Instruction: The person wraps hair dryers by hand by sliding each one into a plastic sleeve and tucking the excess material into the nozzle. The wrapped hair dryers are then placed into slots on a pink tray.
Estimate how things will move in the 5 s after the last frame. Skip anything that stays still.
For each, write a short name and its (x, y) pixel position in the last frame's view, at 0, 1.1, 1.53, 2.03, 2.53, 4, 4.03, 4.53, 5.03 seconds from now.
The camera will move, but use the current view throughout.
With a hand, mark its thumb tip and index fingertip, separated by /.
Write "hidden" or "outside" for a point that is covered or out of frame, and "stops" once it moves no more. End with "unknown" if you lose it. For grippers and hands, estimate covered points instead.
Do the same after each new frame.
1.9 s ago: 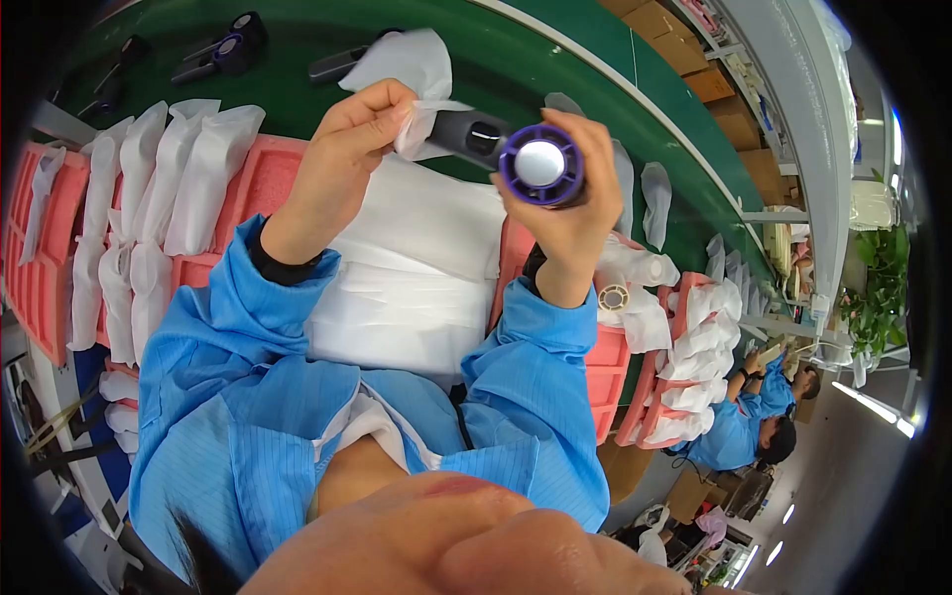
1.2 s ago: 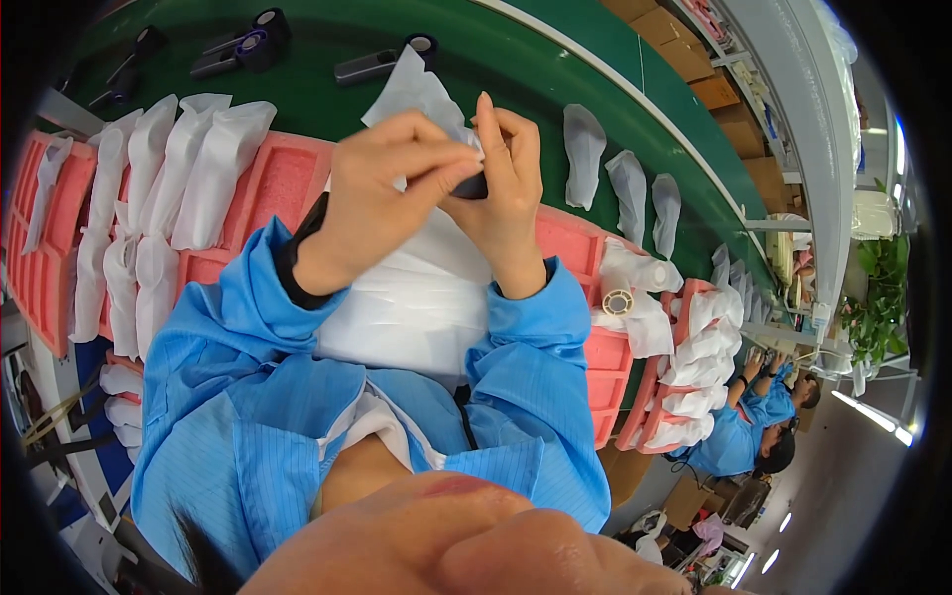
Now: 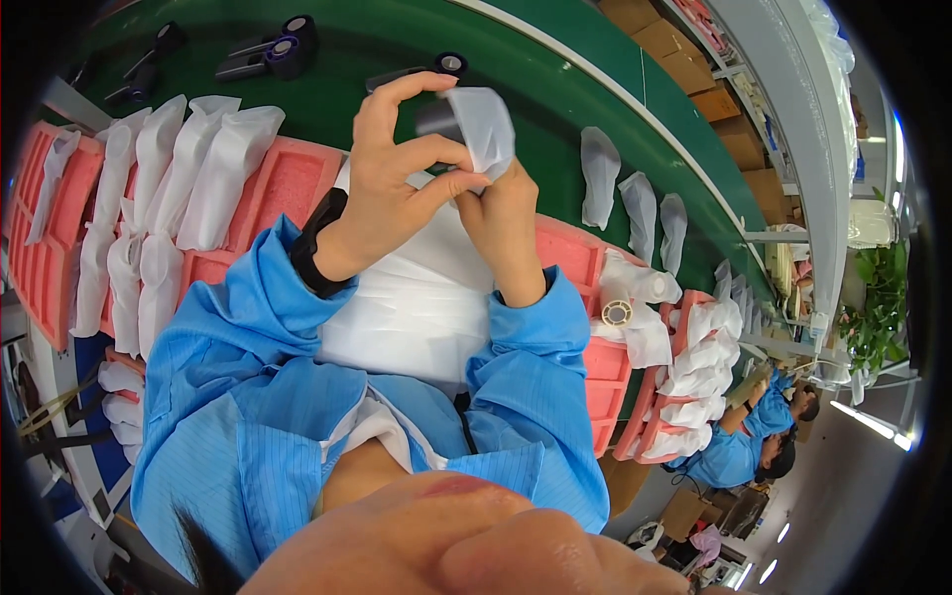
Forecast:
gray and purple hair dryer: (467, 131) (597, 180) stops
gray and purple hair dryer: (416, 71) (416, 71) (456, 96) (592, 218) (470, 156) (472, 142) (487, 140) (457, 149) (541, 135)
white plastic sleeve: (483, 131) (595, 183) stops
white plastic sleeve: hidden (413, 197) (413, 197) (458, 207) (434, 133) (498, 133) (503, 130) (452, 137) (538, 128)
left hand: (474, 171)/(468, 145) (483, 256)/(483, 234) (482, 249)/(479, 234) (479, 188)/(471, 188) (435, 110)/(435, 125) (456, 199)/(464, 137) (455, 182)/(455, 124) (435, 123)/(418, 108) (484, 244)/(481, 222)
right hand: (461, 171)/(467, 144) (478, 90)/(504, 58) (491, 116)/(514, 78) (612, 240)/(648, 195) (504, 190)/(526, 133) (449, 198)/(464, 149) (456, 191)/(471, 146) (461, 188)/(476, 153) (531, 153)/(554, 129)

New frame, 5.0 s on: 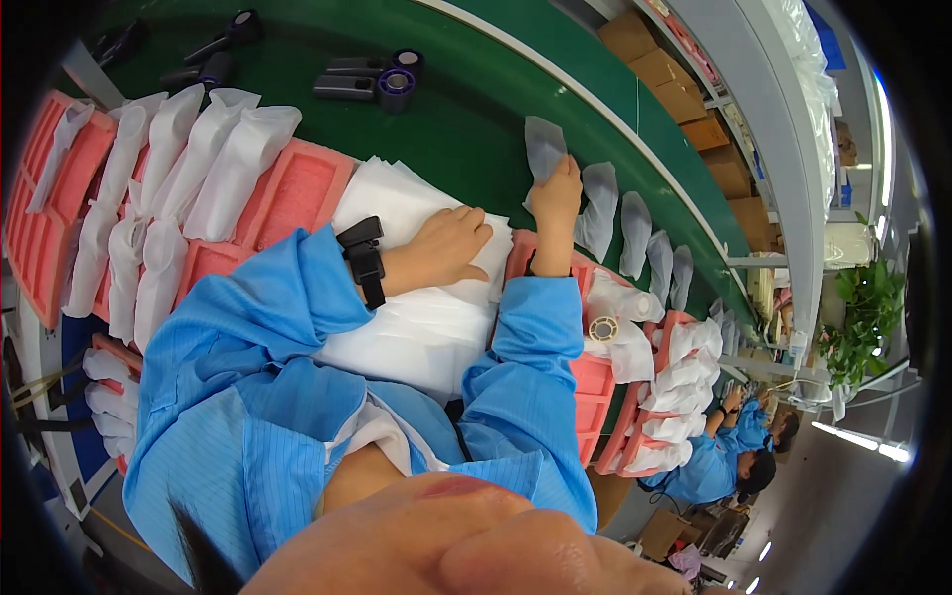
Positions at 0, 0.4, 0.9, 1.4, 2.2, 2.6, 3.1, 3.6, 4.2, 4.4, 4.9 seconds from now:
gray and purple hair dryer: (547, 161) (601, 205) stops
gray and purple hair dryer: (367, 88) (380, 92) (559, 163) (574, 229) (509, 168) (502, 172) (479, 142) (516, 136) (503, 138) (494, 153) (569, 158)
white plastic sleeve: (544, 153) (601, 205) stops
white plastic sleeve: (416, 208) (416, 208) (453, 245) (467, 222) (463, 116) (485, 147) (481, 124) (525, 131) (507, 128) (498, 147) (570, 150)
left hand: (483, 260)/(482, 239) (479, 265)/(480, 247) (483, 245)/(479, 237) (480, 198)/(472, 199) (469, 150)/(464, 151) (486, 207)/(499, 188) (467, 188)/(492, 133) (474, 163)/(452, 113) (450, 134)/(433, 123) (442, 111)/(428, 105) (477, 264)/(474, 240)
right hand: (532, 176)/(555, 155) (394, 114)/(422, 82) (569, 188)/(610, 149) (571, 247)/(609, 201) (492, 191)/(527, 145) (470, 186)/(507, 129) (467, 208)/(502, 147) (480, 186)/(505, 159) (471, 198)/(489, 167) (489, 212)/(489, 188) (541, 167)/(570, 150)

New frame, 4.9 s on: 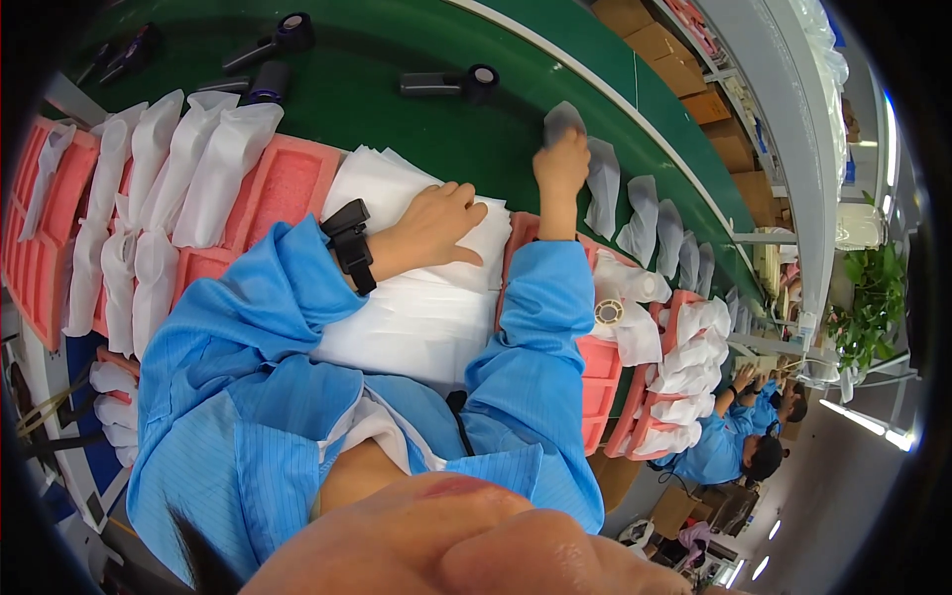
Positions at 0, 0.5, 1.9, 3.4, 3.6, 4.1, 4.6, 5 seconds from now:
gray and purple hair dryer: (564, 137) (618, 189) stops
gray and purple hair dryer: (451, 83) (453, 97) (529, 158) (512, 153) (552, 152) (474, 127) (502, 110) (527, 108)
white plastic sleeve: (564, 128) (618, 189) stops
white plastic sleeve: (405, 193) (405, 193) (467, 94) (457, 124) (510, 143) (487, 121) (503, 105) (525, 102)
left hand: (474, 248)/(470, 225) (475, 244)/(471, 235) (432, 98)/(434, 103) (472, 191)/(490, 175) (481, 198)/(512, 173) (455, 168)/(454, 91) (452, 128)/(435, 117) (475, 167)/(468, 147)
right hand: (537, 146)/(566, 128) (469, 110)/(491, 88) (515, 192)/(556, 157) (452, 167)/(492, 113) (473, 157)/(530, 114) (442, 183)/(462, 139) (467, 168)/(492, 144) (520, 142)/(536, 135)

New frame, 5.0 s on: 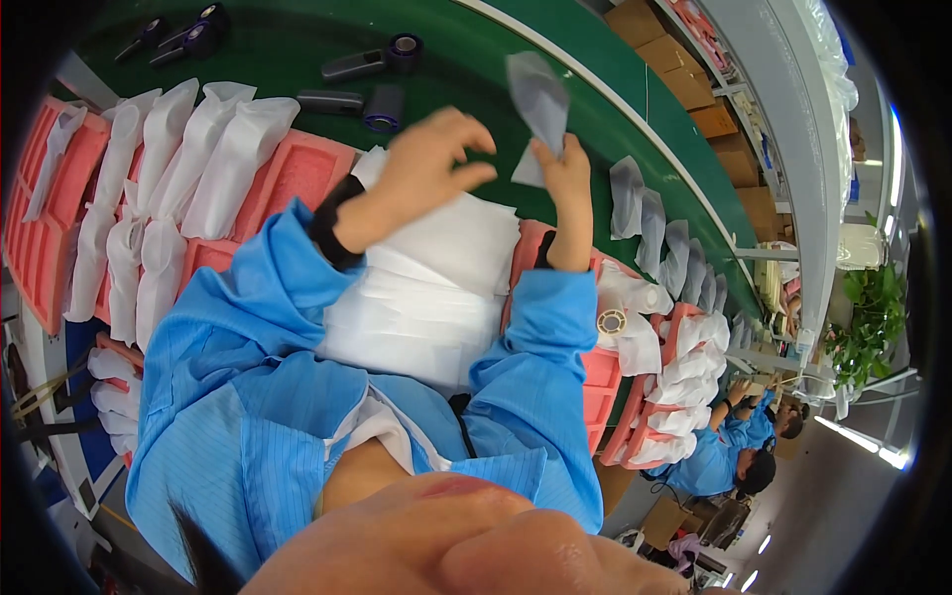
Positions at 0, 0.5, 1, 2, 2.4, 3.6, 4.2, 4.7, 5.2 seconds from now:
gray and purple hair dryer: (541, 116) (619, 178) stops
gray and purple hair dryer: (357, 106) (357, 106) (432, 117) (528, 212) (543, 208) (503, 175) (524, 159) (475, 161) (479, 131)
white plastic sleeve: (538, 110) (619, 178) stops
white plastic sleeve: hidden (405, 194) (405, 194) (454, 174) (474, 160) (480, 128) (511, 139) (490, 148) (492, 129)
left hand: (485, 172)/(479, 152) (481, 250)/(484, 236) (487, 256)/(483, 244) (479, 155)/(475, 157) (474, 144)/(469, 144) (485, 180)/(493, 179) (483, 177)/(504, 154) (466, 190)/(498, 123) (477, 145)/(470, 102)
right hand: (529, 148)/(544, 142) (414, 99)/(437, 114) (451, 99)/(458, 102) (547, 257)/(554, 195) (548, 249)/(565, 192) (473, 178)/(514, 111) (494, 160)/(540, 119) (478, 187)/(506, 127) (485, 173)/(508, 153)

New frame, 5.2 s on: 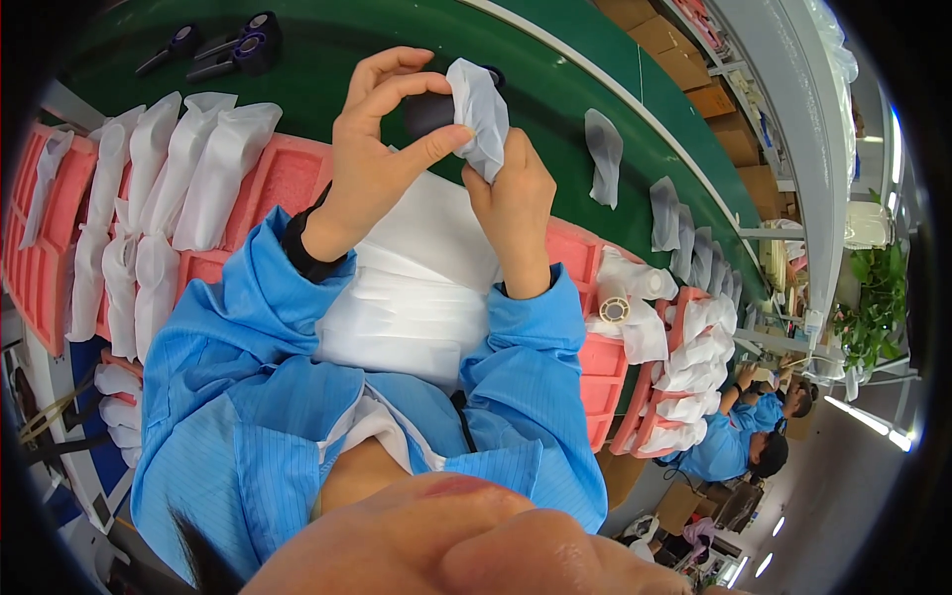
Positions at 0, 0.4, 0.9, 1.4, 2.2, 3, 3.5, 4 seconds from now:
gray and purple hair dryer: (458, 122) (484, 114) (491, 119) (469, 145) (475, 130) (462, 134) (494, 130) (486, 127)
white plastic sleeve: (479, 119) (495, 123) (499, 138) (463, 155) (418, 120) (383, 120) (452, 122) (436, 114)
left hand: (461, 137)/(451, 93) (462, 139)/(450, 119) (455, 123)/(441, 112) (458, 133)/(443, 108) (410, 74)/(417, 68) (426, 91)/(431, 91) (454, 144)/(451, 128) (433, 100)/(427, 96)
right hand: (475, 165)/(497, 143) (476, 167)/(497, 147) (489, 175)/(501, 155) (500, 187)/(495, 142) (518, 171)/(519, 133) (501, 173)/(502, 130) (498, 170)/(518, 130) (470, 182)/(488, 154)

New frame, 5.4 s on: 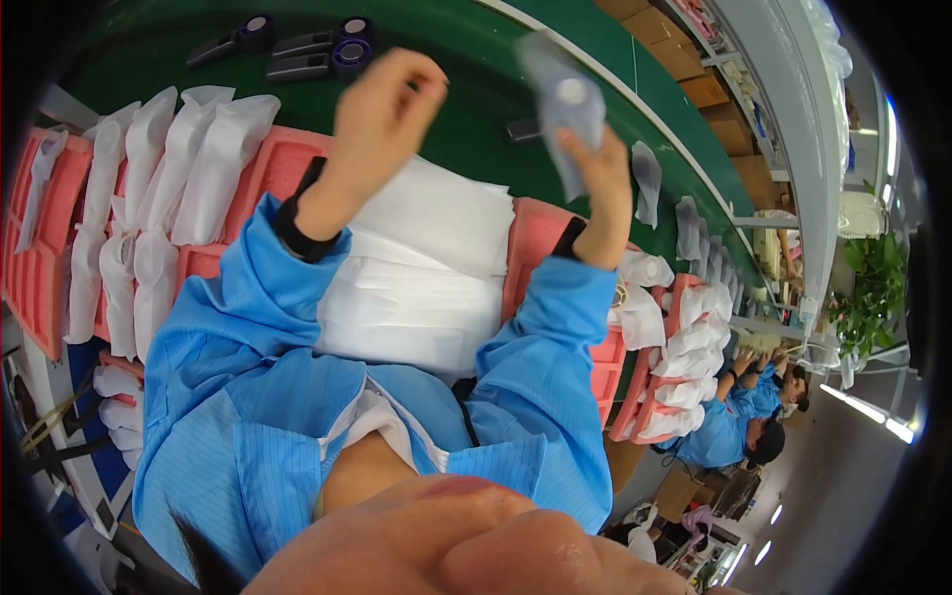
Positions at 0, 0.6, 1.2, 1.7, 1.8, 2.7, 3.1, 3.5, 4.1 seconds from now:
gray and purple hair dryer: (568, 119) (647, 158) stops
gray and purple hair dryer: (528, 129) (557, 132) (563, 141) (571, 174) (584, 167) (560, 169) (583, 187) (588, 210) (552, 180)
white plastic sleeve: (562, 107) (647, 155) stops
white plastic sleeve: hidden (456, 222) (456, 222) (456, 222) (456, 222) (456, 222) (472, 221) (457, 229) (461, 183)
left hand: (454, 102)/(449, 94) (485, 248)/(485, 227) (494, 150)/(496, 119) (456, 114)/(477, 134) (459, 120)/(474, 135) (486, 250)/(482, 228) (490, 209)/(488, 201) (483, 219)/(473, 211) (469, 144)/(463, 147)
right hand: (550, 145)/(560, 126) (580, 137)/(592, 115) (579, 152)/(622, 115) (587, 190)/(631, 146) (599, 189)/(647, 151) (577, 191)/(625, 154) (592, 208)/(644, 172) (602, 229)/(652, 195) (561, 200)/(600, 156)

